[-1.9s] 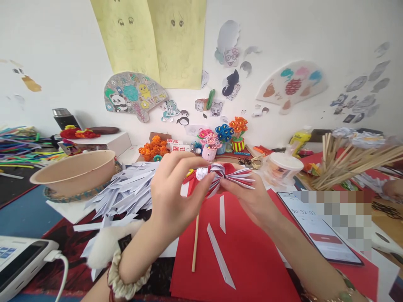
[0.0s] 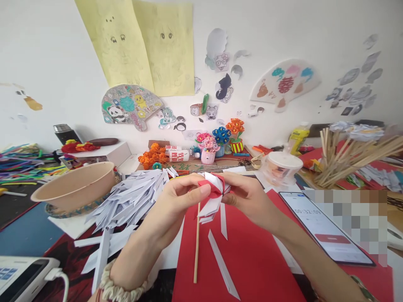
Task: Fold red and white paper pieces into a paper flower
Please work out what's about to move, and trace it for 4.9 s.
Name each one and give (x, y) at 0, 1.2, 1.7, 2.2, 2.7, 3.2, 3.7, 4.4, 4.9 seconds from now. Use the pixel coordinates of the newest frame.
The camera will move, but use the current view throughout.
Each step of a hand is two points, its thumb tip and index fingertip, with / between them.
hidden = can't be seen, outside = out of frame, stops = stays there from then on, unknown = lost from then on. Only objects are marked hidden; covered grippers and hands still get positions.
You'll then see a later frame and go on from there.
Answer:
red and white folded paper flower: (214, 191) (215, 197) (216, 201) (218, 202) (220, 201) (221, 204) (221, 205) (220, 199) (216, 188)
left hand: (214, 187)/(214, 194) (217, 194)/(214, 206) (221, 203)/(211, 217) (222, 202)/(219, 211) (223, 198)/(218, 200) (218, 200)/(217, 205) (224, 204)/(218, 216) (216, 195)/(211, 210) (214, 190)/(211, 179)
right hand: (217, 197)/(202, 176) (222, 194)/(214, 186) (221, 197)/(213, 190) (225, 195)/(219, 193) (226, 191)/(224, 193) (223, 195)/(223, 195) (223, 197)/(219, 194) (228, 189)/(222, 188) (225, 186)/(216, 179)

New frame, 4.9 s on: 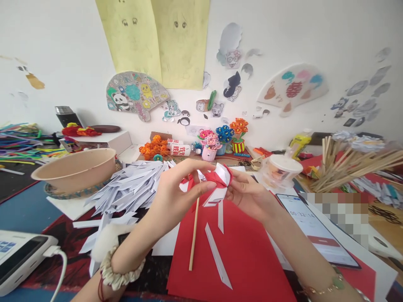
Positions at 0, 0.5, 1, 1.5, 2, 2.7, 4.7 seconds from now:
red and white folded paper flower: (219, 182) (222, 190) (223, 190) (214, 182) (217, 183) (219, 192) (223, 198)
left hand: (217, 183)/(215, 173) (213, 187)/(219, 186) (211, 189)/(218, 189) (201, 176)/(206, 177) (202, 185)/(208, 184) (194, 201)/(204, 198) unknown
right hand: (228, 181)/(219, 174) (227, 186)/(217, 184) (226, 182)/(221, 182) (215, 185)/(206, 170) (220, 182)/(216, 170) (223, 190)/(217, 175) (229, 194)/(221, 181)

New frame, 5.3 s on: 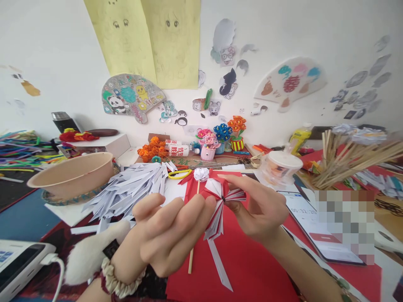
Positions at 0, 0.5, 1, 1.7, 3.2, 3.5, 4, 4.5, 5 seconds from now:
red and white folded paper flower: (222, 200) (227, 187) (211, 189) (207, 190) (218, 171) stops
left hand: (190, 213)/(206, 203) (191, 182)/(200, 180) (209, 182)/(209, 187) (209, 181)/(205, 191) (206, 180)/(206, 179) (203, 182)/(201, 191) (201, 187)/(202, 192) (206, 181)/(201, 195) (206, 175)/(204, 185)
right hand: (228, 194)/(222, 180) (230, 186)/(234, 168) (210, 192)/(213, 170) (211, 189)/(196, 178) (213, 179)/(212, 167) (210, 183)/(210, 167) (213, 183)/(210, 160) (215, 183)/(212, 159) (214, 180)/(214, 155)

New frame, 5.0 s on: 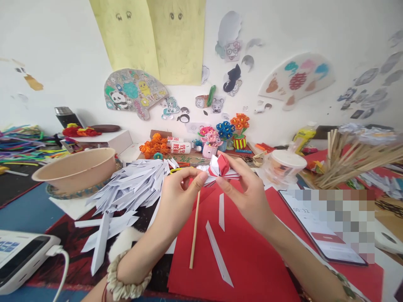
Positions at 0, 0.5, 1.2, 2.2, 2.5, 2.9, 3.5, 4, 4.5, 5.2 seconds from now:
red and white folded paper flower: (219, 169) (217, 169) (220, 167) (223, 185) (225, 185) (228, 187) (226, 177) (228, 179) (229, 181) (234, 176)
left hand: (209, 172)/(206, 182) (207, 172)/(204, 186) (213, 174)/(207, 178) (205, 191)/(205, 197) (213, 197)/(210, 196) (214, 194)/(214, 202) (206, 178)/(206, 184) (205, 186)/(208, 187) (218, 191)/(215, 190) (210, 179)/(201, 185)
right hand: (217, 177)/(218, 152) (215, 178)/(215, 155) (219, 176)/(226, 153) (215, 201)/(218, 152) (217, 199)/(219, 151) (221, 204)/(223, 147) (217, 188)/(233, 150) (217, 192)/(231, 151) (222, 196)/(228, 153) (231, 180)/(240, 161)

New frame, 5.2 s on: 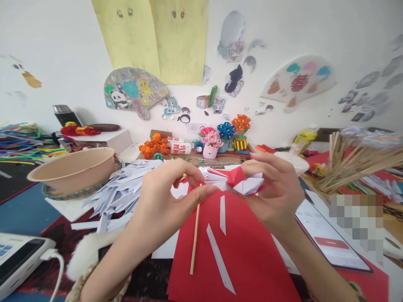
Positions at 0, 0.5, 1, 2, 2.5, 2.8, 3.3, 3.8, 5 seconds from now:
red and white folded paper flower: (237, 179) (225, 185) (218, 192) (214, 195) (213, 194) (213, 193) (212, 194) (212, 193) (219, 189)
left hand: (213, 182)/(203, 188) (222, 184)/(218, 192) (217, 184)/(211, 192) (207, 187)/(198, 199) (207, 189)/(197, 202) (208, 187)/(197, 201) (204, 189)/(195, 205) (204, 187)/(194, 202) (206, 173)/(208, 172)
right hand: (234, 183)/(244, 163) (235, 192)/(223, 196) (222, 194)/(212, 194) (215, 197)/(211, 199) (216, 197)/(210, 194) (216, 196)/(212, 194) (216, 197)/(212, 195) (215, 195)/(211, 193) (217, 186)/(211, 185)

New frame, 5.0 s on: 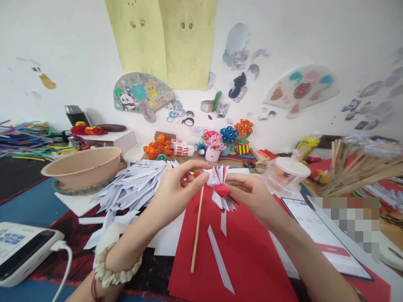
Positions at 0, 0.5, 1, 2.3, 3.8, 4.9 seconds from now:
red and white folded paper flower: (221, 190) (220, 192) (220, 186) (216, 198) (225, 184) (220, 193)
left hand: (209, 174)/(211, 174) (219, 182)/(216, 177) (213, 180)/(210, 175) (214, 188)/(212, 184) (216, 177)/(209, 196) (217, 190)/(208, 200)
right hand: (220, 187)/(214, 186) (219, 189)/(217, 182) (226, 182)/(225, 177) (219, 191)/(216, 180) (229, 179)/(233, 174) (221, 190)/(237, 183)

